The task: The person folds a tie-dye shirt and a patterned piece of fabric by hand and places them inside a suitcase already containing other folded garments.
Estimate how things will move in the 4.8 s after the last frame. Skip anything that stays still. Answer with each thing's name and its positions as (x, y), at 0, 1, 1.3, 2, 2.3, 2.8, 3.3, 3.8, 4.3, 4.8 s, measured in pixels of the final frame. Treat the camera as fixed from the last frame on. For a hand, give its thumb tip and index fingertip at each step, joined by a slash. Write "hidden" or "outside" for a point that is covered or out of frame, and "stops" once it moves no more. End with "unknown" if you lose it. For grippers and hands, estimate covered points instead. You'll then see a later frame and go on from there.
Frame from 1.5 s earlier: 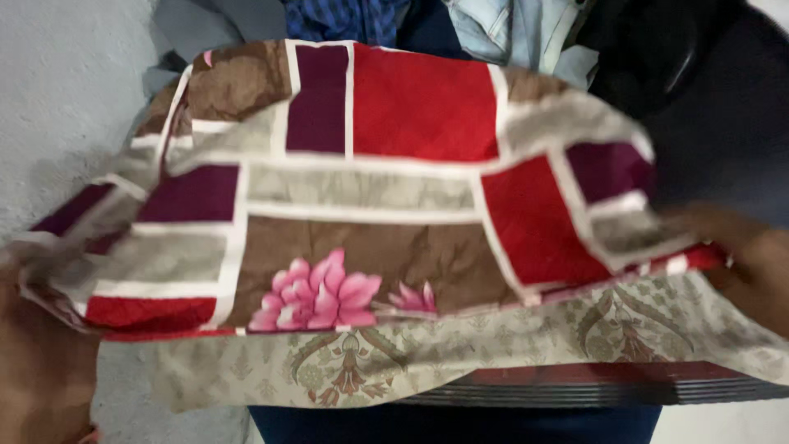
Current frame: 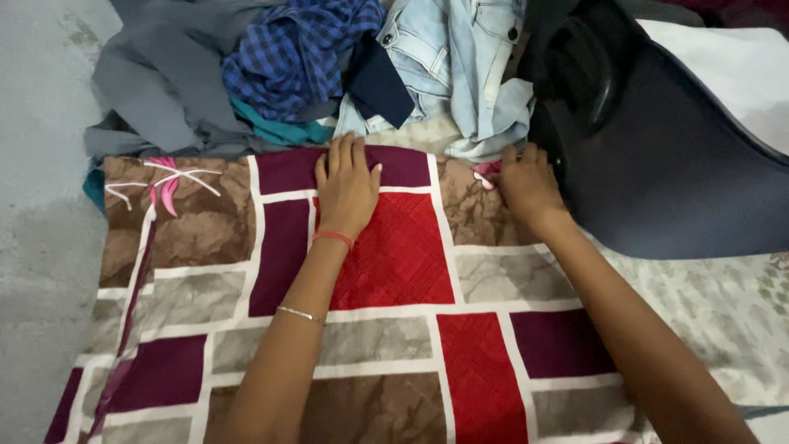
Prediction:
patterned floral patchwork fabric: (351, 302) (353, 250) (354, 277) (347, 314) (338, 336) (339, 368) (345, 370) (388, 334) (380, 283) (334, 174)
left hand: (381, 167)/(361, 136) (322, 104)/(319, 98) (331, 164)/(325, 157) (396, 350)/(392, 335) (399, 408)/(414, 379) outside outside/(427, 439) (386, 355)/(384, 310) (240, 246)/(247, 223) (352, 227)/(348, 208)
right hand: (494, 174)/(511, 150) (508, 90)/(503, 81) (545, 189)/(535, 165) (578, 321)/(567, 297) (609, 335)/(597, 311) (634, 402)/(627, 386) (625, 416)/(613, 389) (765, 301)/(730, 285) (765, 158)/(729, 154) (653, 186)/(628, 166)

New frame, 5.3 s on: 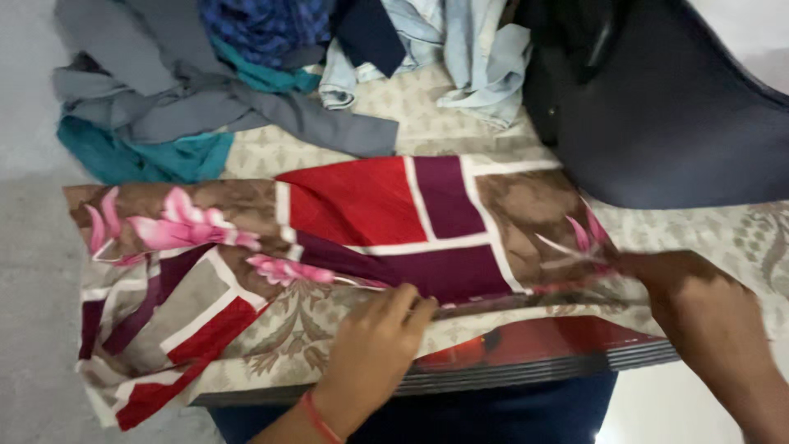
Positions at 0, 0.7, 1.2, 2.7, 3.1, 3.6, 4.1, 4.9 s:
patterned floral patchwork fabric: (333, 241) (363, 253) (355, 250) (347, 265) (336, 261) (357, 268) (348, 271) (343, 271)
left hand: (414, 322)/(426, 298) (251, 331)/(238, 297) (87, 385)/(69, 363) (57, 417)/(63, 417) (21, 414)/(32, 422) (101, 399)/(114, 395) (80, 390)/(103, 397) (226, 325)/(161, 286)
right hand: (654, 279)/(615, 250) (385, 296)/(372, 271) (156, 283)/(128, 255) (253, 357)/(213, 325) (257, 351)/(216, 331) (149, 273)/(161, 268) (113, 234)/(85, 220) (261, 275)/(254, 214)

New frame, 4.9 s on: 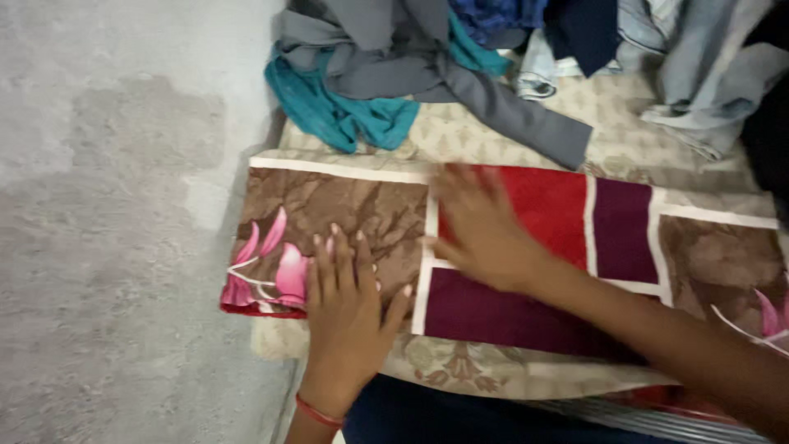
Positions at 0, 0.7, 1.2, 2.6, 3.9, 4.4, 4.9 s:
patterned floral patchwork fabric: (499, 259) (471, 269) (471, 269) (455, 252) (441, 261) stops
left hand: (405, 285)/(355, 229) (603, 316)/(568, 237) (655, 256)/(647, 200) (621, 163)/(613, 169) (513, 208)/(506, 200) (547, 192)/(541, 146) (566, 231)/(579, 185)
right hand: (428, 241)/(436, 177) (679, 279)/(712, 221) (690, 243)/(702, 196) (683, 266)/(668, 212) (615, 247)/(619, 191) (601, 250)/(614, 192) (566, 306)/(589, 233)

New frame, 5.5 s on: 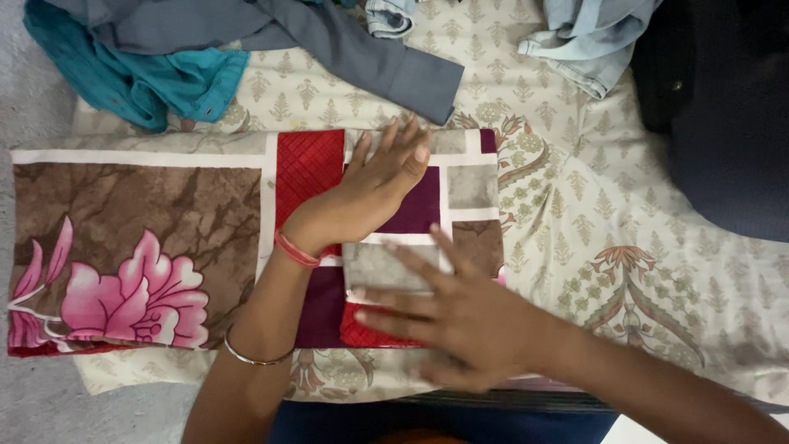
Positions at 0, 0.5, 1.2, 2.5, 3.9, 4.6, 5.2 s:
patterned floral patchwork fabric: (265, 241) (265, 241) (291, 235) (414, 233) (321, 223) (306, 228) (319, 222)
left hand: (421, 162)/(421, 123) (432, 172)/(422, 126) (504, 347)/(500, 245) (642, 371)/(631, 260) (471, 303)/(481, 282) (458, 300)/(434, 215) (375, 250)/(320, 204)
right hand: (419, 371)/(362, 315) (417, 309)/(395, 286) (498, 168)/(510, 154) (657, 134)/(648, 139) (361, 138)/(376, 140) (395, 133)/(390, 123) (396, 149)/(400, 114)

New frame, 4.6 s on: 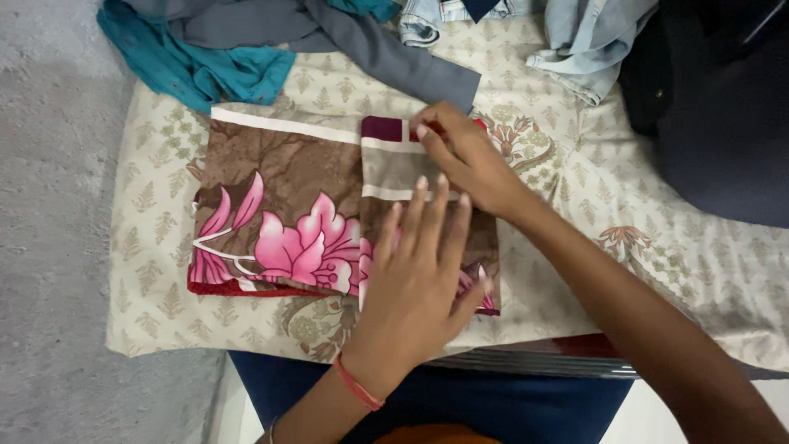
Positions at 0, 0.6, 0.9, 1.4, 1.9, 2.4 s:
left hand: (485, 278)/(466, 200) (405, 236)/(357, 192) (379, 232)/(367, 184) (393, 239)/(385, 192) (453, 278)/(416, 209) (449, 273)/(418, 209)
right hand: (423, 134)/(416, 128) (420, 151)/(423, 122) (407, 118)/(414, 108) (398, 120)/(402, 97) (384, 149)/(379, 103) (486, 185)/(510, 160)

